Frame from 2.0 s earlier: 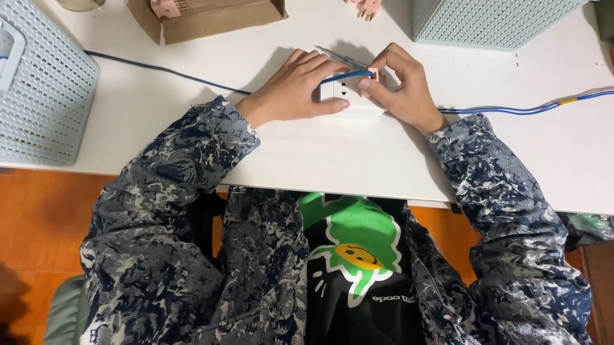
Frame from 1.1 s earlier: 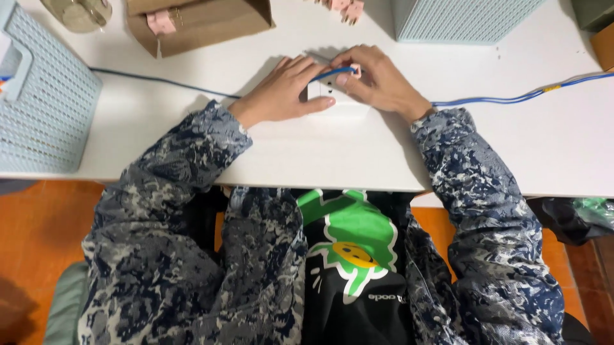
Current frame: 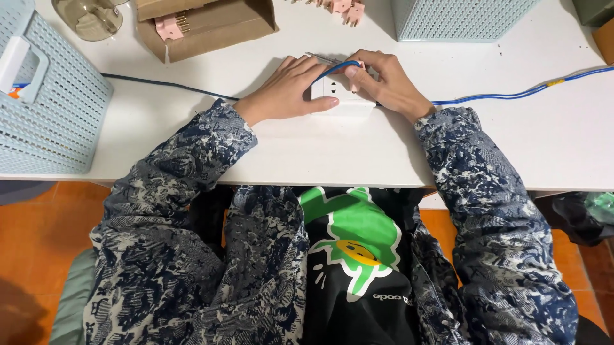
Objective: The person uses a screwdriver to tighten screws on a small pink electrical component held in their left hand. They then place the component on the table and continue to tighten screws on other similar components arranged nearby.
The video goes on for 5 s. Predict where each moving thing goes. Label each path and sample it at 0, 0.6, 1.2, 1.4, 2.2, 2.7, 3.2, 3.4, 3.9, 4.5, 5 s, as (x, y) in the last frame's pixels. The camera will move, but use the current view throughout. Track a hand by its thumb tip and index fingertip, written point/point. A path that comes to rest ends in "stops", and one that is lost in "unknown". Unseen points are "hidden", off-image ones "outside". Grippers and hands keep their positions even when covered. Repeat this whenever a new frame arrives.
pink plug on blue cable: (360, 69) (355, 78) (356, 78) (356, 79) (310, 26) (326, 40) (344, 50) (341, 55) (329, 72) (332, 83) (330, 93)
white socket box: (342, 92) (324, 94) (329, 89) (328, 92) (342, 56) (350, 35) (341, 29) stops
clear-handled screwdriver: (328, 59) (328, 59) (328, 59) (328, 59) (328, 59) (328, 59) (328, 59) (328, 59) (328, 59) (328, 59) (364, 10)
left hand: (334, 101)/(333, 74) (334, 101)/(339, 66) (329, 67)/(327, 70) (341, 83)/(339, 61) (281, 28)/(284, 21) (299, 45)/(305, 44) (310, 58)/(314, 52) (305, 61)/(311, 57) (324, 75)/(333, 55) (327, 91)/(342, 74) (332, 101)/(343, 95)
right hand: (347, 68)/(351, 86) (342, 109)/(340, 76) (342, 118)/(341, 59) (341, 117)/(341, 63) unknown

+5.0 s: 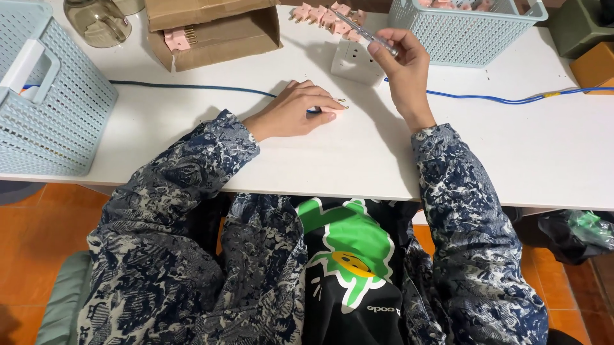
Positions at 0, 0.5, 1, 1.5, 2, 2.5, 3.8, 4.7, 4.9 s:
clear-handled screwdriver: (366, 34) (375, 57) (349, 72) (342, 78) (343, 75) (341, 79) stops
left hand: (332, 115)/(342, 110) (332, 111)/(332, 87) (335, 111)/(331, 78) (340, 110)/(332, 80) (335, 111)/(331, 103) stops
right hand: (372, 46)/(378, 36) (384, 44)/(374, 32) (355, 65)/(347, 54) (343, 73)/(341, 62) (342, 68)/(343, 55) (334, 74)/(334, 60) (337, 77)/(333, 58) (336, 74)/(331, 58) (342, 72)/(334, 53)

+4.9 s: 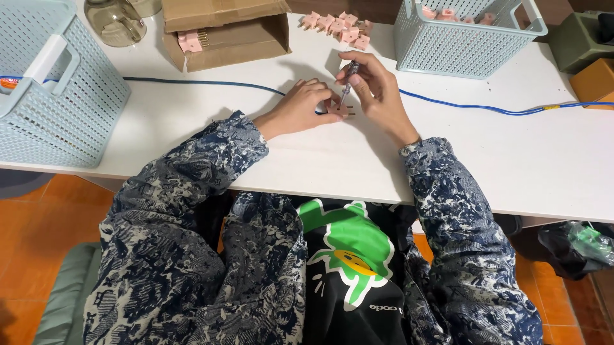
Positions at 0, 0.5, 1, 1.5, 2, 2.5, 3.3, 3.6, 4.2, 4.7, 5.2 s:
pink plug on blue cable: (338, 110) (338, 110) (337, 109) (337, 109) (337, 109) (338, 109) (337, 108) (338, 105) (321, 86) (321, 82) (320, 80)
clear-handled screwdriver: (348, 82) (348, 85) (348, 82) (347, 82) (347, 82) (347, 82) (354, 74) (396, 54) (368, 103) (355, 106) (354, 104)
left hand: (342, 119)/(337, 108) (342, 118)/(340, 111) (342, 118)/(336, 108) (339, 118)/(335, 109) (339, 119)/(334, 110) (339, 118)/(337, 109) (340, 115)/(334, 111) (330, 101)/(341, 94) (310, 68)/(320, 68) (310, 64)/(319, 63) (309, 62)/(318, 58)
right hand: (348, 76)/(340, 58) (343, 80)/(341, 62) (352, 72)/(343, 56) (343, 77)/(341, 57) (349, 75)/(343, 54) (341, 78)/(341, 57) (353, 67)/(364, 37) (387, 49)/(413, 17) (351, 107)/(343, 107) (334, 113)/(329, 106) (334, 116)/(334, 107)

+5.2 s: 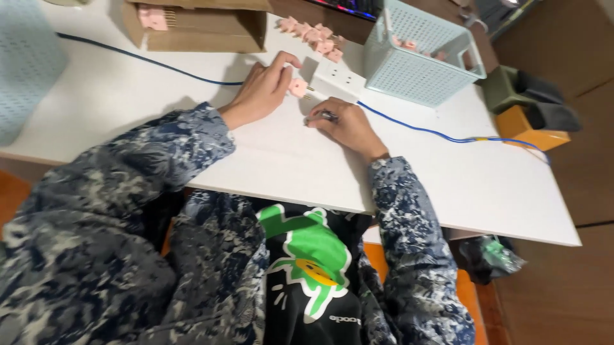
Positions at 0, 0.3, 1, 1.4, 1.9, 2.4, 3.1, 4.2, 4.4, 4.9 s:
pink plug on blue cable: (298, 87) (296, 88) (288, 91) (285, 89) (290, 96) (305, 113) stops
clear-handled screwdriver: (328, 116) (323, 119) (313, 117) (302, 100) (315, 102) (329, 115) (352, 109) (353, 86) (338, 88) (325, 86)
pink plug cover: hidden hidden hidden hidden hidden (310, 113) (329, 105) (331, 111) stops
left hand: (289, 68)/(298, 66) (285, 68)/(295, 67) (278, 73)/(285, 72) (277, 72)/(283, 69) (283, 80)/(288, 81) (304, 117)/(310, 102) (304, 122)/(309, 97) (312, 126)/(313, 115) (311, 125)/(308, 117) (308, 125)/(302, 116)
right hand: (307, 126)/(308, 116) (304, 126)/(303, 122) (298, 122)/(298, 118) (287, 104)/(291, 105) (293, 112)/(299, 90) (308, 123)/(312, 110) (332, 114)/(334, 103) (350, 64)/(357, 67) (344, 72)/(341, 70) (325, 79)/(324, 65)

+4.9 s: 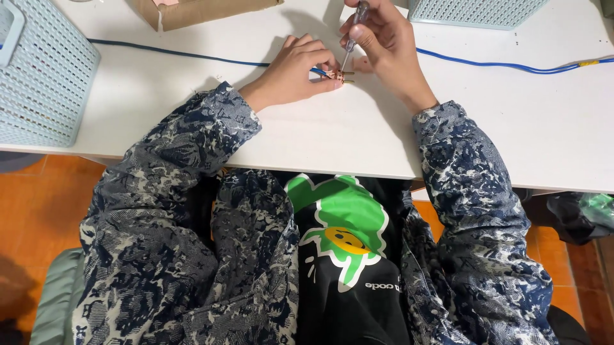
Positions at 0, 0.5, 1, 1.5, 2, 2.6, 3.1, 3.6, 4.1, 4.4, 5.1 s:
clear-handled screwdriver: (353, 34) (353, 37) (354, 39) (352, 39) (353, 40) (354, 38) (355, 36) (353, 39) (380, 13) (372, 17) (356, 32)
left hand: (341, 86)/(332, 76) (342, 86)/(334, 77) (344, 85)/(335, 78) (344, 85)/(334, 79) (343, 84)/(335, 77) (343, 81)/(333, 77) (344, 80)/(331, 76) (344, 78)/(336, 74) (323, 44)/(321, 39) (310, 46)/(311, 44) (332, 85)/(333, 77)
right hand: (352, 26)/(349, 7) (343, 34)/(358, 8) (349, 34)/(349, 10) (347, 31)/(347, 5) (352, 31)/(347, 1) (352, 29)/(350, 3) (357, 26)/outside (350, 31)/outside outside (377, 2)/outside (354, 20)/outside

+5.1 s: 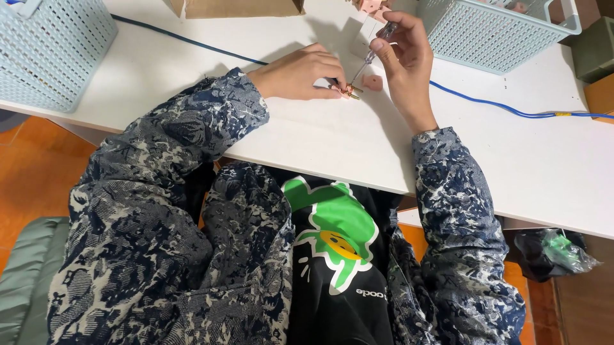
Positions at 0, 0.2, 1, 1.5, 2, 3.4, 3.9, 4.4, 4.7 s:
right hand: (373, 39)/(386, 16) (374, 39)/(383, 17) (364, 45)/(373, 23) (361, 43)/(364, 18) (373, 43)/(373, 14) (371, 44)/(370, 20) (376, 43)/(374, 22) (374, 46)/(369, 21) (372, 45)/(369, 24)

